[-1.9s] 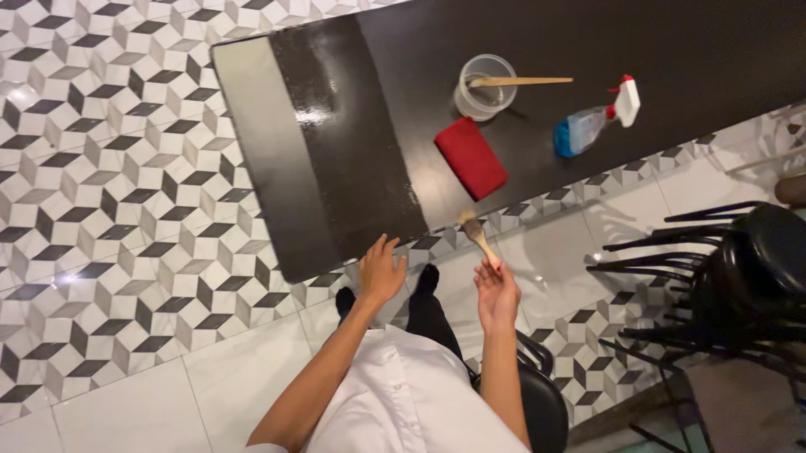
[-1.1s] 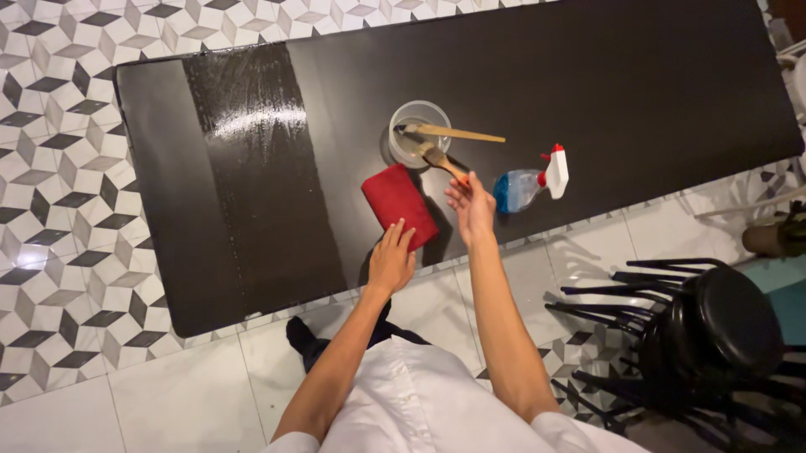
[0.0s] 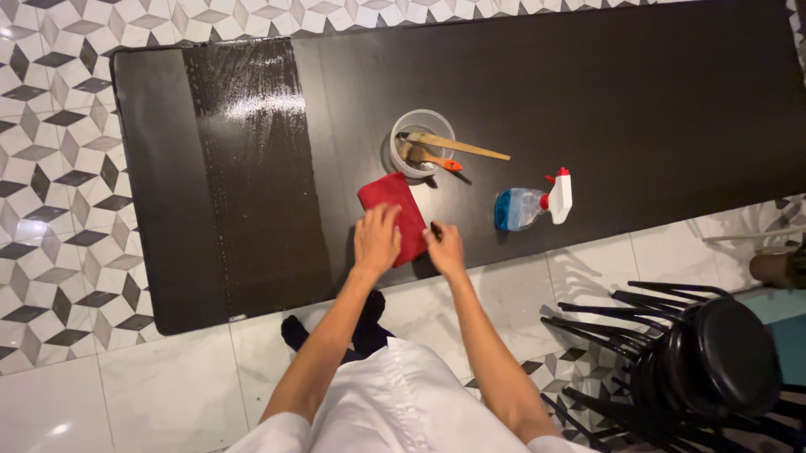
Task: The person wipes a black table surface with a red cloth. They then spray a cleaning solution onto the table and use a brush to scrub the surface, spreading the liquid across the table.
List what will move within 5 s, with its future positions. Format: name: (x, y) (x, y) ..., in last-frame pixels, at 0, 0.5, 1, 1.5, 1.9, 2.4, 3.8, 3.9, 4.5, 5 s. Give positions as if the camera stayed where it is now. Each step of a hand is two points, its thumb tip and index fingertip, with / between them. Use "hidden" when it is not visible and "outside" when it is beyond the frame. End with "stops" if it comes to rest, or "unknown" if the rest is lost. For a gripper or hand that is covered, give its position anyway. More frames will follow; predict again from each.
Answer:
folded red cloth: (393, 218) (393, 242) (401, 271) (369, 304) (326, 311) (263, 280) (278, 293) (277, 293) (279, 294) (275, 288)
left hand: (398, 231)/(396, 207) (384, 220)/(368, 195) (385, 252)/(372, 240) (352, 289)/(351, 285) (300, 304)/(296, 277) (243, 278)/(236, 265) (250, 314)/(255, 297) (253, 315)/(255, 297) (305, 293)/(274, 267) (295, 286)/(269, 262)
right hand: (425, 230)/(433, 221) (413, 258)/(425, 249) (425, 276)/(420, 270) (406, 284)/(403, 284) (368, 301)/(366, 293) (316, 273)/(307, 259) (325, 303)/(308, 284) (325, 304)/(307, 283) (317, 312)/(311, 284) (299, 299)/(296, 274)

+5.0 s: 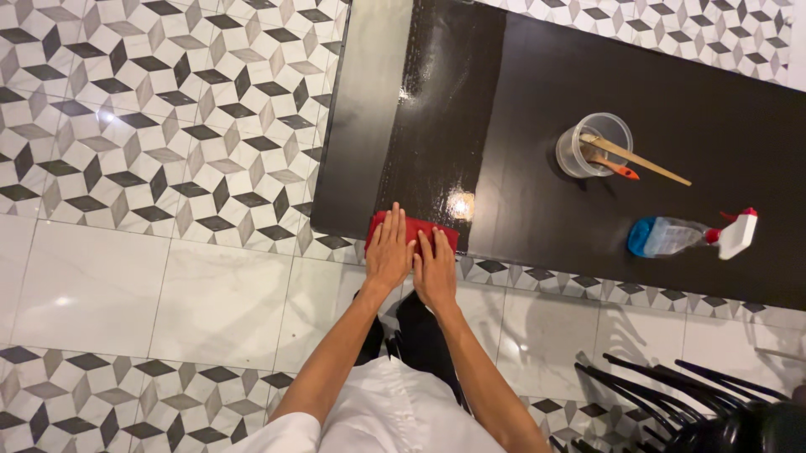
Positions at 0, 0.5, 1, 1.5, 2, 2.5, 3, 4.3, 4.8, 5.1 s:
folded red cloth: (412, 235) (411, 235) (412, 236) (413, 235) (413, 233) (413, 225) (413, 208) (415, 174) (417, 153) (419, 138)
left hand: (413, 241)/(399, 210) (414, 234)/(400, 203) (414, 231)/(402, 199) (413, 230)/(403, 197) (412, 228)/(402, 195) (412, 220)/(403, 186) (412, 201)/(402, 168) (413, 166)/(404, 134) (415, 145)/(406, 113) (417, 128)/(407, 97)
right hand: (416, 255)/(423, 231) (415, 248)/(429, 222) (417, 244)/(431, 219) (417, 243)/(431, 219) (416, 241)/(429, 217) (417, 232)/(430, 208) (416, 213)/(430, 190) (417, 179)/(432, 157) (419, 159)/(433, 137) (422, 143)/(435, 121)

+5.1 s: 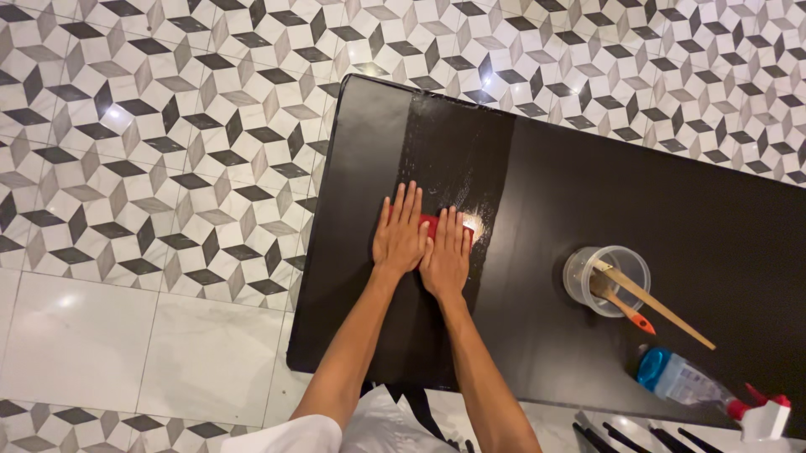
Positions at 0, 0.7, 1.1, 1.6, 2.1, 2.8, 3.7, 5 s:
folded red cloth: (427, 233) (435, 181) (439, 165) (441, 149) (442, 136) (440, 132) (438, 145) (426, 240)
left hand: (426, 223)/(416, 188) (434, 172)/(426, 134) (438, 156)/(431, 119) (439, 139)/(436, 100) (440, 129)/(437, 89) (438, 147)/(430, 110) (436, 156)/(428, 118) (424, 248)/(414, 213)
right hand: (430, 237)/(445, 212) (438, 186)/(456, 159) (443, 171)/(461, 143) (442, 155)/(461, 127) (443, 145)/(463, 117) (443, 141)/(461, 112) (442, 159)/(445, 129) (430, 251)/(432, 222)

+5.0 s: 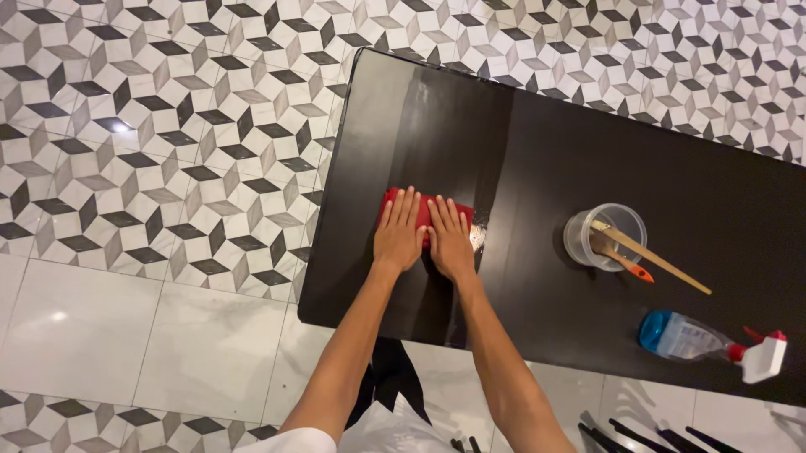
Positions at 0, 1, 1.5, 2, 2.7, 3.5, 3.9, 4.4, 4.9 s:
folded red cloth: (426, 218) (413, 312) (413, 334) (413, 339) (413, 328) (417, 278) (421, 254) (426, 226) (433, 193)
left hand: (424, 226)/(414, 192) (412, 322)/(401, 288) (412, 347)/(401, 311) (409, 348)/(398, 313) (409, 335)/(396, 301) (413, 285)/(402, 250) (416, 261)/(406, 226) (421, 232)/(412, 197) (428, 200)/(419, 164)
right hand: (429, 228)/(431, 201) (420, 324)/(421, 295) (419, 348)/(421, 318) (417, 360)/(433, 331) (412, 342)/(435, 314) (416, 293)/(439, 266) (418, 268)/(442, 243) (423, 240)/(447, 215) (429, 207)/(453, 184)

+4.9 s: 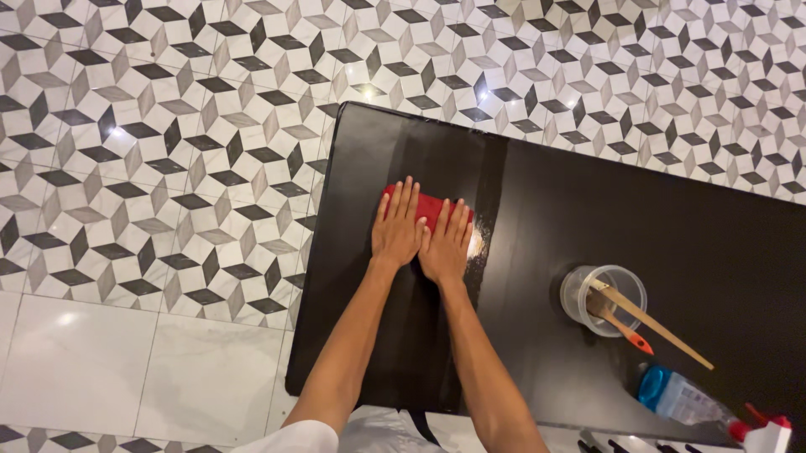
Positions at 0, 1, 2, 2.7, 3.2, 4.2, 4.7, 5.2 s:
folded red cloth: (428, 213) (437, 159) (433, 163) (429, 216) (425, 260) (418, 354) (416, 360) (412, 357)
left hand: (423, 220)/(413, 184) (431, 168)/(422, 130) (429, 174)/(418, 137) (425, 227)/(414, 192) (419, 271)/(409, 237) (413, 367)/(401, 332) (411, 371)/(397, 336) (409, 367)/(394, 333)
right hand: (424, 226)/(449, 202) (434, 177)/(459, 149) (434, 180)/(455, 151) (428, 230)/(450, 202) (423, 274)/(444, 246) (418, 369)/(439, 338) (417, 376)/(438, 345) (416, 370)/(426, 337)

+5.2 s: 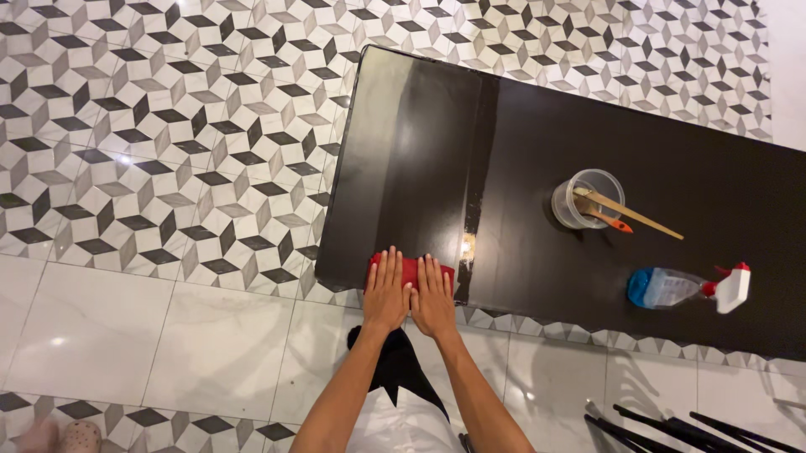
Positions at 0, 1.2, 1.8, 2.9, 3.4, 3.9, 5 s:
folded red cloth: (411, 276) (417, 218) (420, 180) (429, 131) (430, 121) (428, 121) (420, 185)
left hand: (408, 284)/(396, 253) (413, 224)/(404, 195) (417, 185)/(408, 156) (427, 138)/(417, 107) (429, 126)/(419, 94) (425, 131)/(416, 99) (418, 195)/(408, 165)
right hand: (414, 289)/(423, 259) (417, 232)/(429, 206) (421, 194)/(432, 168) (431, 145)/(441, 119) (433, 134)/(442, 106) (430, 135)/(439, 109) (422, 198)/(430, 171)

